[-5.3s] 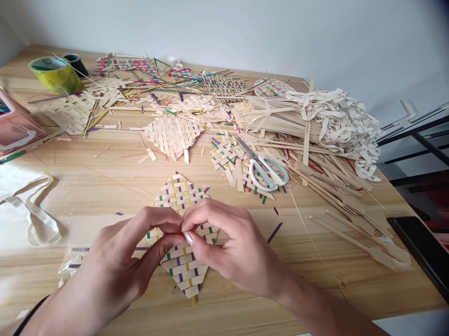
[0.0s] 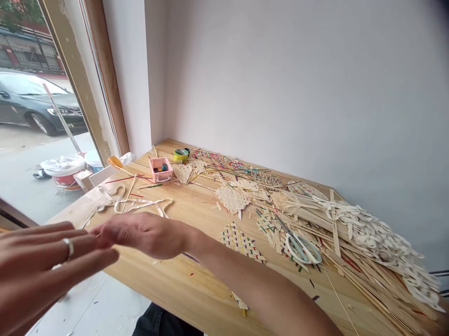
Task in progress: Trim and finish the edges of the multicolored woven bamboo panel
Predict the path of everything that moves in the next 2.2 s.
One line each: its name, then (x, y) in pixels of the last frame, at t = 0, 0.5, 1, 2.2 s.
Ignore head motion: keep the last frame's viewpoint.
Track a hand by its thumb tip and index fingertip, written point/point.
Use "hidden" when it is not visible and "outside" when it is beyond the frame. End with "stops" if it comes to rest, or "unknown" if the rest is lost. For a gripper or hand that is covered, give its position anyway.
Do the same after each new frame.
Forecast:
needle with thin red thread: (98, 233) (212, 240) (274, 255) (275, 237)
right hand: (93, 238)/(82, 249) (201, 259)/(184, 254) (255, 274)/(244, 267) (296, 231)/(290, 236)

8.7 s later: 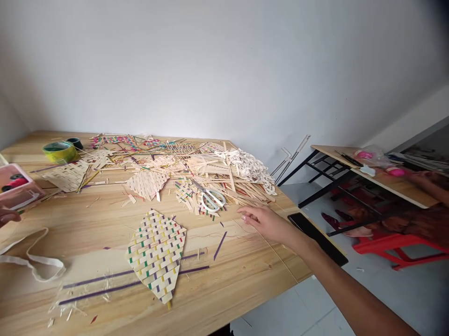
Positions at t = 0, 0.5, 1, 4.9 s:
white-handled scissors: (208, 195) (206, 198) hidden (157, 181)
needle with thin red thread: (240, 216) (19, 220) (29, 232) hidden
right hand: (242, 217)/(236, 217) (206, 203)/(209, 202) unknown

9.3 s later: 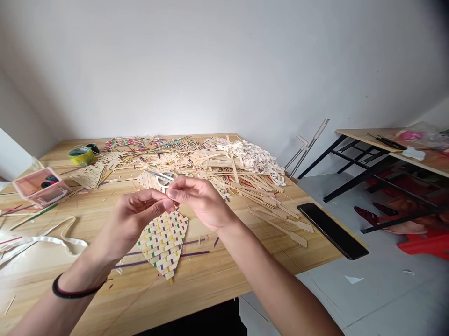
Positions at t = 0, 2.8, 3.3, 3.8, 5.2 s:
needle with thin red thread: (170, 197) hidden (271, 171) (300, 206) (174, 215)

